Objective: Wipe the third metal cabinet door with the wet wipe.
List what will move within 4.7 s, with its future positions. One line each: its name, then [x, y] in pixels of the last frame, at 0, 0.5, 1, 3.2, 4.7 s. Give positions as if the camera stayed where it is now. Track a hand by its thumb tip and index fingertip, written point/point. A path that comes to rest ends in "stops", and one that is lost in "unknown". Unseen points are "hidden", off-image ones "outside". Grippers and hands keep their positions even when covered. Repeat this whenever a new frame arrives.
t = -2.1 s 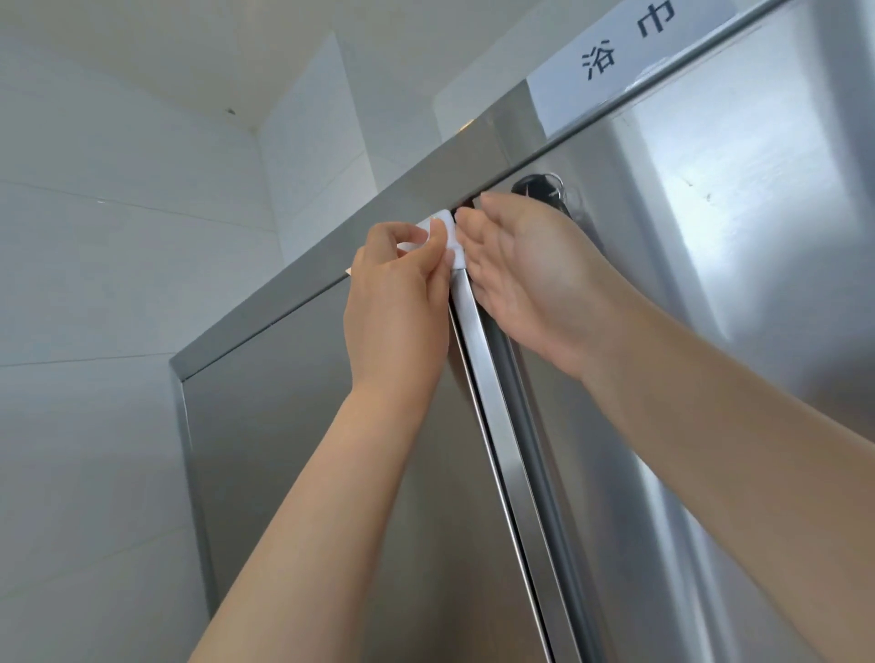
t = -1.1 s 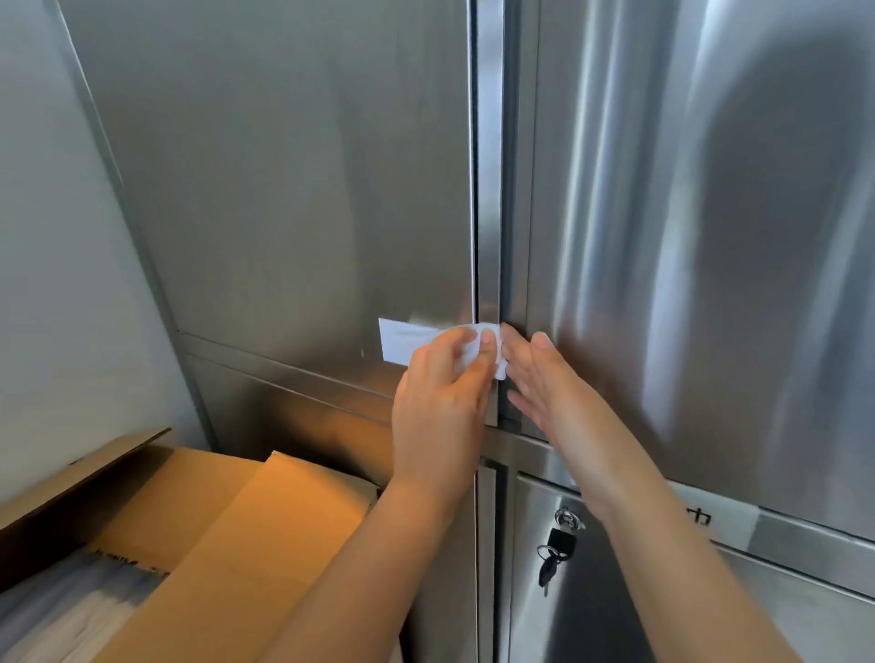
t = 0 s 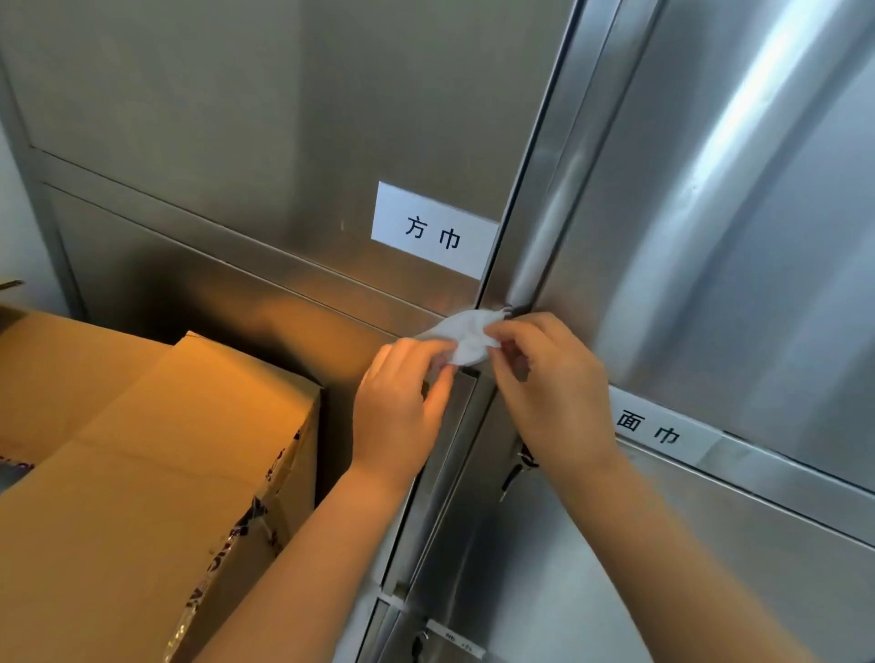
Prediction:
white wet wipe: [463, 336] [481, 420] [490, 461] [456, 522] [425, 534]
left hand: [452, 367]/[450, 348] [484, 446]/[480, 428] [500, 462]/[480, 412] [481, 547]/[454, 498] [461, 572]/[427, 538]
right hand: [492, 348]/[491, 329] [536, 446]/[502, 409] [495, 478]/[455, 412] [471, 528]/[423, 496] [450, 577]/[404, 533]

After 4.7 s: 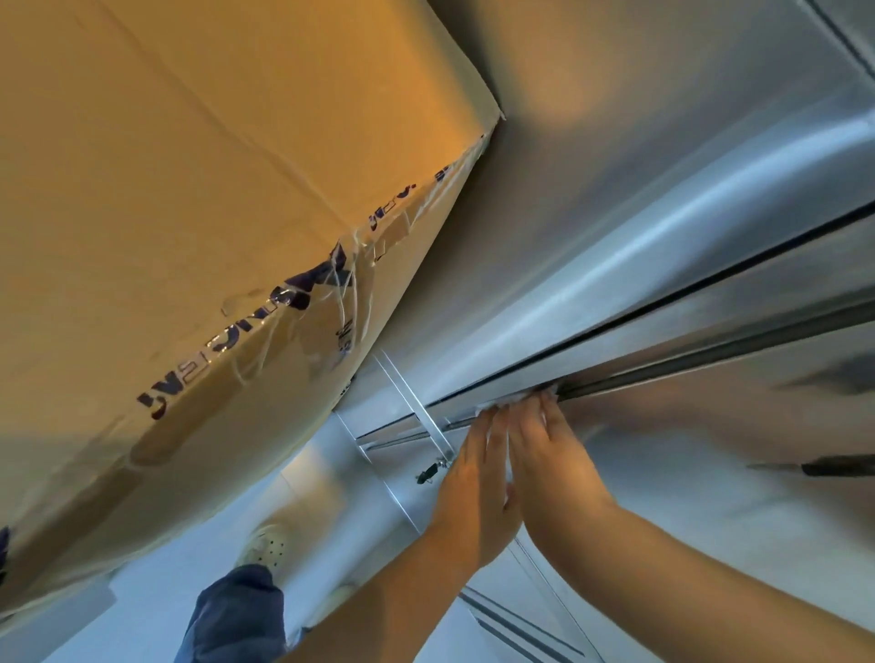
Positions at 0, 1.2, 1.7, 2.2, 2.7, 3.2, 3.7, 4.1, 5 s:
white wet wipe: [511, 402] hidden [753, 368] [838, 364] outside outside outside [827, 175] [697, 234]

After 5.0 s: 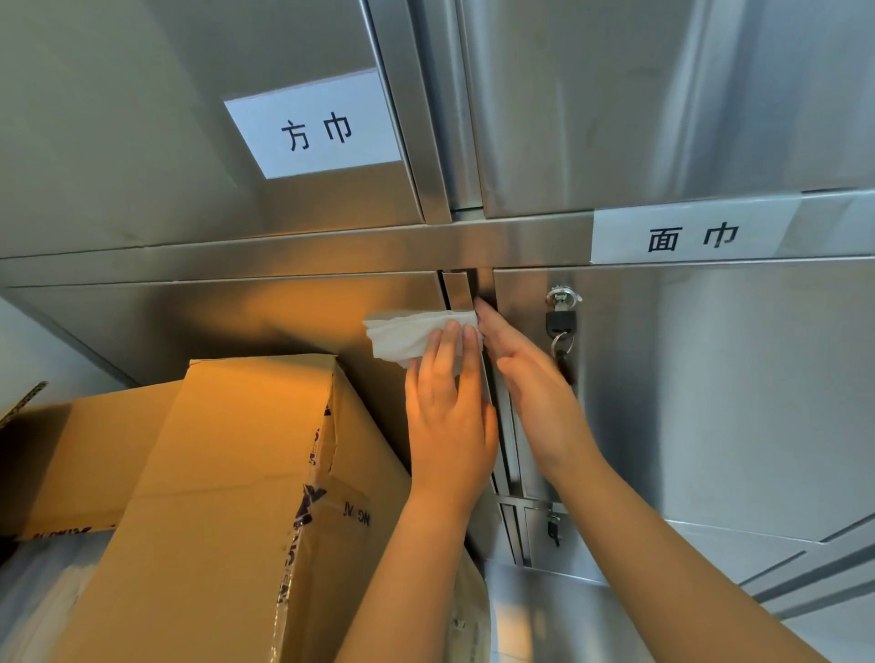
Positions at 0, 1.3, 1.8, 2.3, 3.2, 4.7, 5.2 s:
white wet wipe: [421, 336] [474, 478] [480, 493] [475, 477] [423, 338] [457, 423] [466, 446]
left hand: [482, 386]/[464, 327] [500, 552]/[502, 488] [504, 558]/[509, 502] [499, 529]/[496, 470] [496, 386]/[468, 340] [486, 466]/[483, 416] [496, 489]/[487, 443]
right hand: [496, 360]/[476, 304] [510, 492]/[499, 474] [521, 503]/[502, 491] [502, 480]/[492, 468] [478, 374]/[465, 298] [507, 442]/[488, 397] [517, 467]/[492, 426]

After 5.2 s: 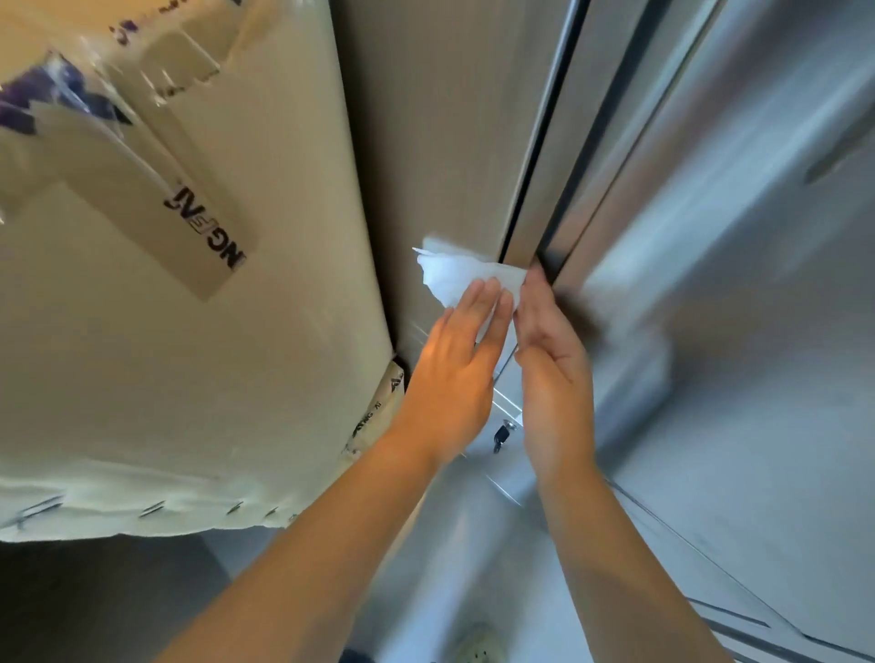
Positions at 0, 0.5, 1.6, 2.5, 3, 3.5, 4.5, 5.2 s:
white wet wipe: [465, 279] [453, 353] [458, 387] [475, 426] [483, 418] [481, 435] [452, 441] [478, 432]
left hand: [470, 358]/[495, 295] [467, 395]/[478, 359] [449, 396]/[448, 395] [472, 438]/[478, 429] [492, 449]/[485, 411] [486, 450]/[476, 416] [469, 466]/[442, 443] [482, 453]/[472, 417]
right hand: [517, 346]/[522, 266] [489, 384]/[482, 355] [488, 399]/[472, 391] [502, 427]/[488, 419] [482, 431]/[496, 400] [475, 442]/[483, 412] [460, 464]/[440, 441] [477, 447]/[485, 416]

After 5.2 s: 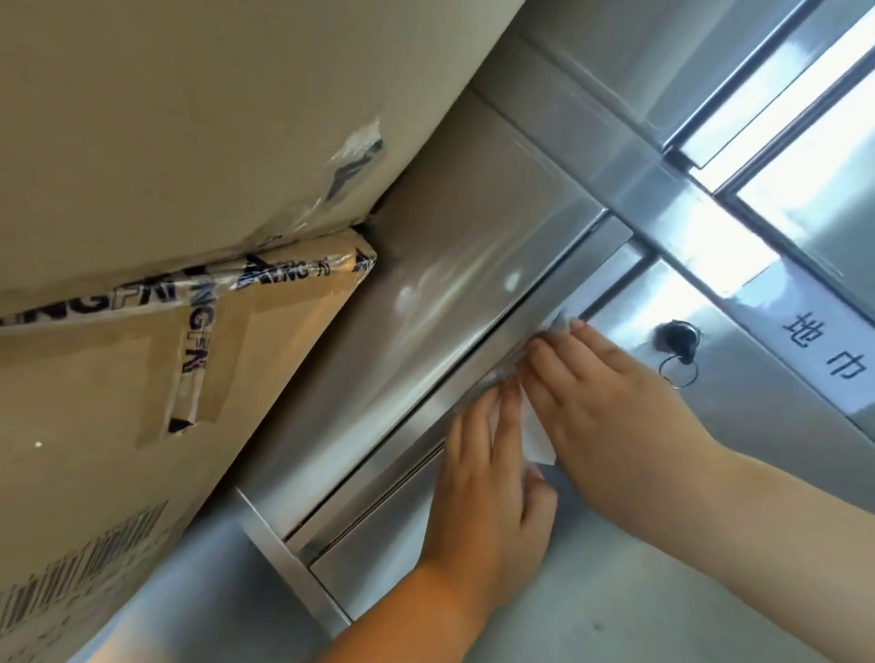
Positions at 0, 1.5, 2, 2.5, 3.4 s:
white wet wipe: [530, 410] [337, 525] [386, 484] [448, 433] [602, 354]
left hand: [531, 467]/[517, 377] [359, 608]/[339, 534] unknown
right hand: [549, 433]/[538, 382] [336, 596]/[306, 524] unknown

